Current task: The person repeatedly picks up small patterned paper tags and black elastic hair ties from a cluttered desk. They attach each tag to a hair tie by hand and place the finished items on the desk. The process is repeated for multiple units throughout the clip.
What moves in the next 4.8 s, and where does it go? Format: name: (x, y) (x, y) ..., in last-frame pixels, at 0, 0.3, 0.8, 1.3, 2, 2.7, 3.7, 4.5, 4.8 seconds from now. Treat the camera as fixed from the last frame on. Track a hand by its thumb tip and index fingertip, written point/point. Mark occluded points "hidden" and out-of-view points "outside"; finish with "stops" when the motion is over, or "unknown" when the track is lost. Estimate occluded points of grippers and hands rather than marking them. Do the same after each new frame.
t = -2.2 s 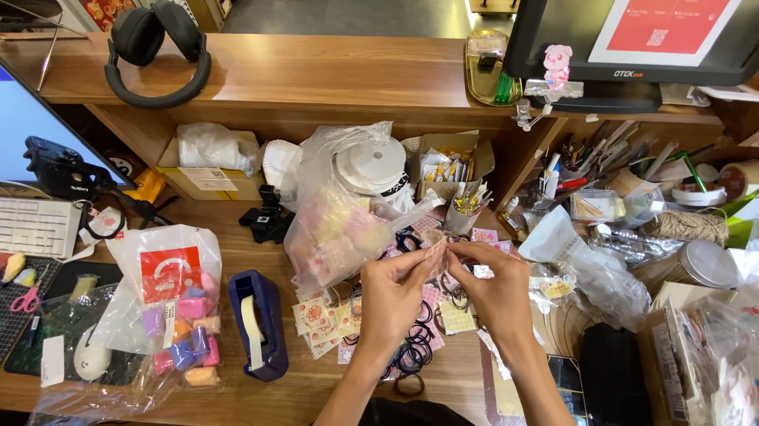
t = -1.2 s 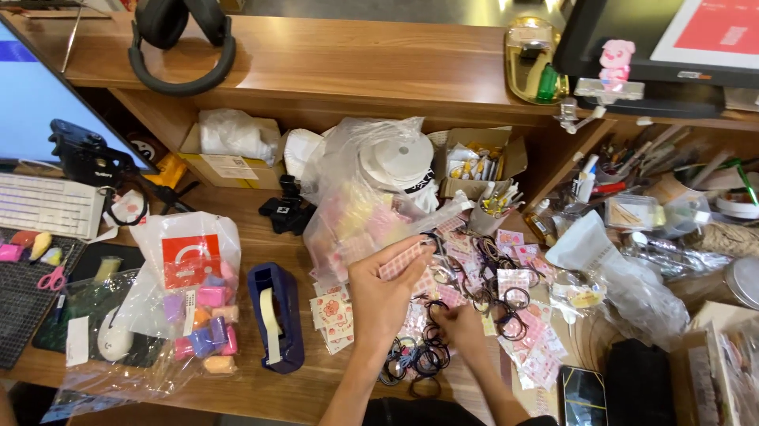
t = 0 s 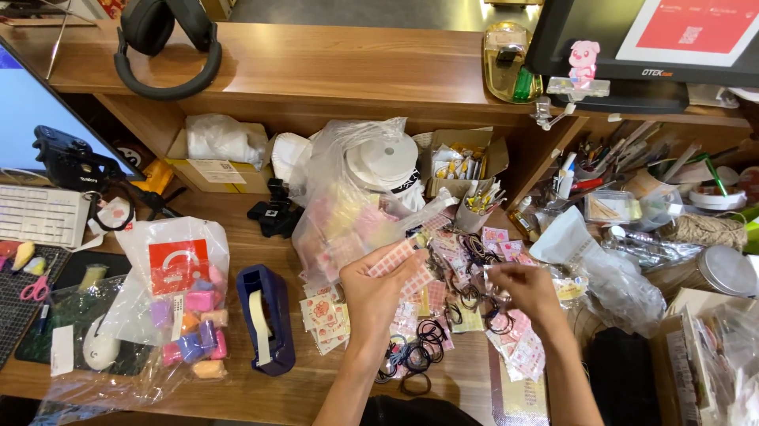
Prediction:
peach checkered packet: (400, 266) (402, 264) (401, 261) (401, 256) (421, 267) (421, 263) (436, 268) (460, 257) (454, 257)
pale pink hair tie: (487, 279) (479, 257) (479, 267) (470, 256) (445, 267) (442, 262) (469, 247) hidden hidden
left hand: (424, 252)/(415, 239) (422, 256)/(413, 243) (416, 248)/(406, 233) (425, 250)/(405, 232) (457, 273)/(436, 236) (453, 273)/(431, 234) (474, 292)/(458, 241) (456, 266)/(442, 243) (458, 273)/(440, 240)
right hand: (490, 274)/(494, 274) (493, 256)/(487, 240) (479, 260)/(478, 245) (488, 254)/(487, 240) (452, 246)/(453, 238) (446, 253)/(446, 246) (448, 270)/(443, 270) (454, 276)/(447, 256) (479, 248)/(498, 205)

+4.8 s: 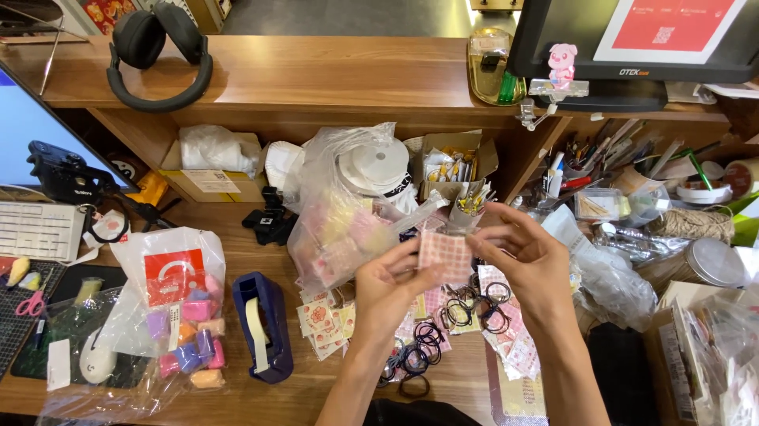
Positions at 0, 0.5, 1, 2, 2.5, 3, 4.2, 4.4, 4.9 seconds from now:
peach checkered packet: (445, 257) (442, 258) (445, 258) (430, 264) (394, 238) (332, 245) hidden hidden hidden
pink gingham packet: hidden hidden hidden hidden hidden hidden hidden (434, 279) (453, 241)
pink hair tie: hidden hidden hidden hidden hidden hidden (496, 307) (497, 291) (512, 243)
left hand: (449, 272)/(431, 241) (442, 258)/(435, 243) (445, 262)/(437, 244) (436, 259)/(432, 247) (368, 247)/(370, 234) (321, 235)/(327, 224) (419, 284)/(425, 272) (444, 281)/(429, 283) (450, 250)/(437, 233)
right hand: (468, 247)/(486, 205) (486, 222)/(472, 239) (464, 236)/(465, 235) (451, 257)/(446, 252) (409, 224)/(410, 226) (431, 194)/(428, 184) (495, 303)/(496, 305) (515, 285)/(500, 290) (497, 249)/(519, 222)

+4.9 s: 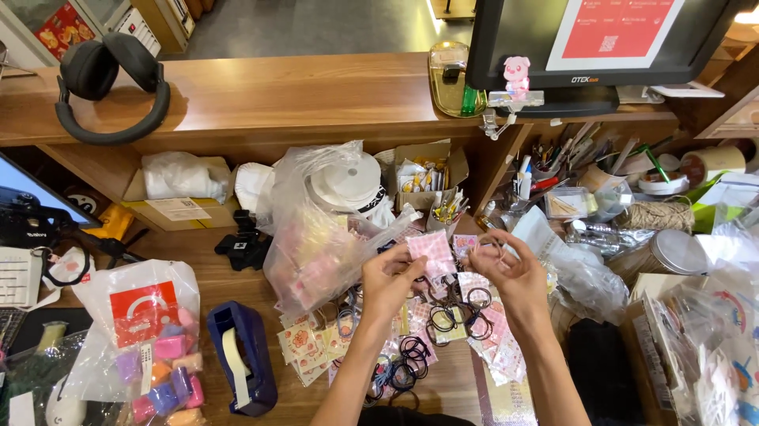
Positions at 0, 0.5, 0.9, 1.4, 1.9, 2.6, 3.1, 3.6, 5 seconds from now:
pink gingham packet: (431, 253) (439, 240) (445, 248) (448, 258) (428, 250) (449, 247) (418, 260) (420, 271) (445, 282)
pink hair tie: (487, 252) (476, 241) (468, 241) (465, 251) (458, 256) (484, 230) (479, 255) (441, 253) (477, 280)
left hand: (428, 263)/(414, 247) (446, 259)/(427, 234) (447, 252)/(448, 241) (440, 257)/(442, 247) (434, 252)/(427, 235) (444, 271)/(439, 240) (443, 264)/(442, 264) (449, 264)/(451, 254) (481, 296)/(474, 266)
right hand: (473, 259)/(492, 230) (448, 245)/(458, 236) (456, 247)/(460, 237) (453, 251)/(455, 244) (441, 253)/(445, 248) (479, 245)/(482, 241) (462, 262)/(459, 253) (420, 266)/(427, 254) (454, 294)/(454, 286)

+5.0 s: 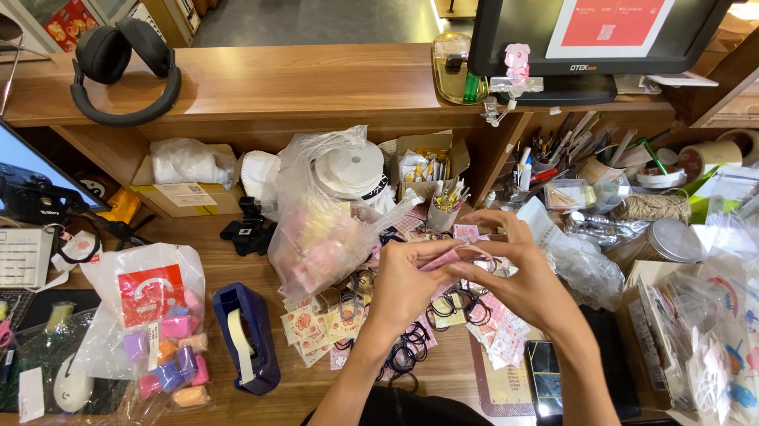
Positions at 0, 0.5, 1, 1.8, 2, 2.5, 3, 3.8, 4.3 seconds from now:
pink gingham packet: (442, 258) (449, 235) (455, 238) (460, 243) (452, 253) (447, 241) (450, 239) (452, 241) (445, 243)
pink hair tie: (473, 256) (482, 237) hidden hidden hidden hidden hidden hidden hidden
left hand: (477, 271)/(471, 243) (466, 244)/(454, 224) (469, 245)/(461, 226) (476, 259)/(466, 250) (463, 247)/(458, 232) (457, 243)/(448, 226) (467, 247)/(457, 228) (457, 227)/(454, 219) (451, 233)/(443, 225)
right hand: (451, 269)/(451, 262) (453, 234)/(448, 244) (441, 268)/(438, 242) (479, 227)/(508, 186) (470, 235)/(480, 208) (490, 218)/(477, 234) (474, 226)/(474, 225) (473, 224)/(480, 217) (452, 235)/(455, 235)

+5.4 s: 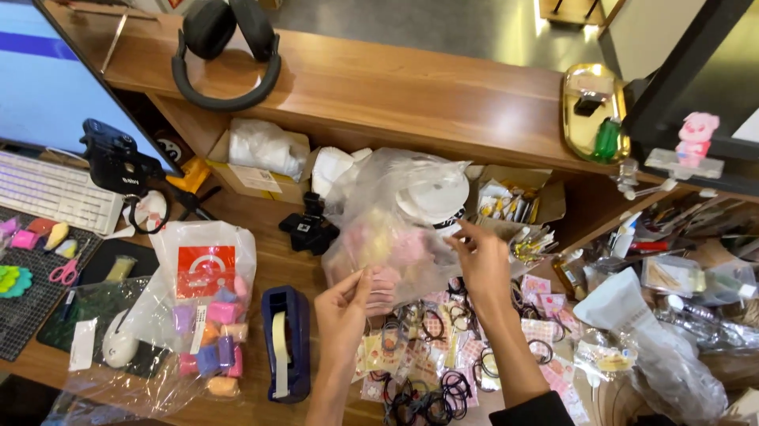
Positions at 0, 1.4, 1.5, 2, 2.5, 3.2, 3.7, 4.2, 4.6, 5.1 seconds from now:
orange-pink checkered packet: hidden (457, 315) (457, 317) (466, 317) (476, 323) (485, 325) (454, 319) (437, 314) (446, 318) (454, 325)
large clear plastic bag of packets: (382, 246) (387, 269) stops
left hand: (370, 278)/(379, 267) (462, 319)/(461, 303) (473, 321)/(471, 303) (479, 335)/(478, 310) (473, 336)/(475, 304) (478, 342)/(482, 314) (483, 324)/(485, 325) (473, 330)/(462, 311) (477, 328)/(467, 313) (486, 336)/(476, 321)
right hand: (445, 242)/(456, 219) (467, 328)/(473, 308) (472, 329)/(479, 311) (475, 330)/(478, 320) (498, 333)/(503, 314) (505, 330)/(512, 311) (499, 353)/(498, 327) (527, 382)/(532, 361) (509, 383)/(513, 359) (496, 389)/(512, 373)

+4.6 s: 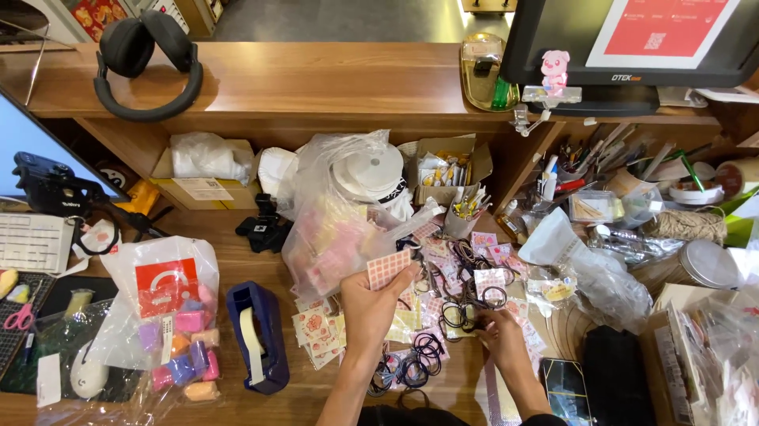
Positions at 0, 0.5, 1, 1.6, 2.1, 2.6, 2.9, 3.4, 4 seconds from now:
orange-pink checkered packet: (389, 269) (396, 272) (397, 271) (395, 273) (401, 275) (420, 281) (419, 282) (423, 279) (430, 268)
black hair tie: hidden hidden (476, 314) (477, 316) (446, 273) (458, 268) (457, 270) (462, 269) (463, 261)
left hand: (416, 270)/(408, 261) (424, 275)/(416, 265) (427, 277)/(414, 264) (425, 275)/(412, 264) (429, 279)/(419, 263) (452, 296)/(431, 260) (456, 297)/(430, 258) (462, 305)/(439, 259) (445, 273)/(435, 260)
right hand: (478, 335)/(478, 312) (467, 343)/(479, 325) (465, 351)/(478, 341) (465, 348)/(467, 345) (431, 278)/(438, 266) (440, 270)/(444, 263) (439, 272)/(444, 264) (439, 281)/(439, 278) (449, 283)/(449, 279)

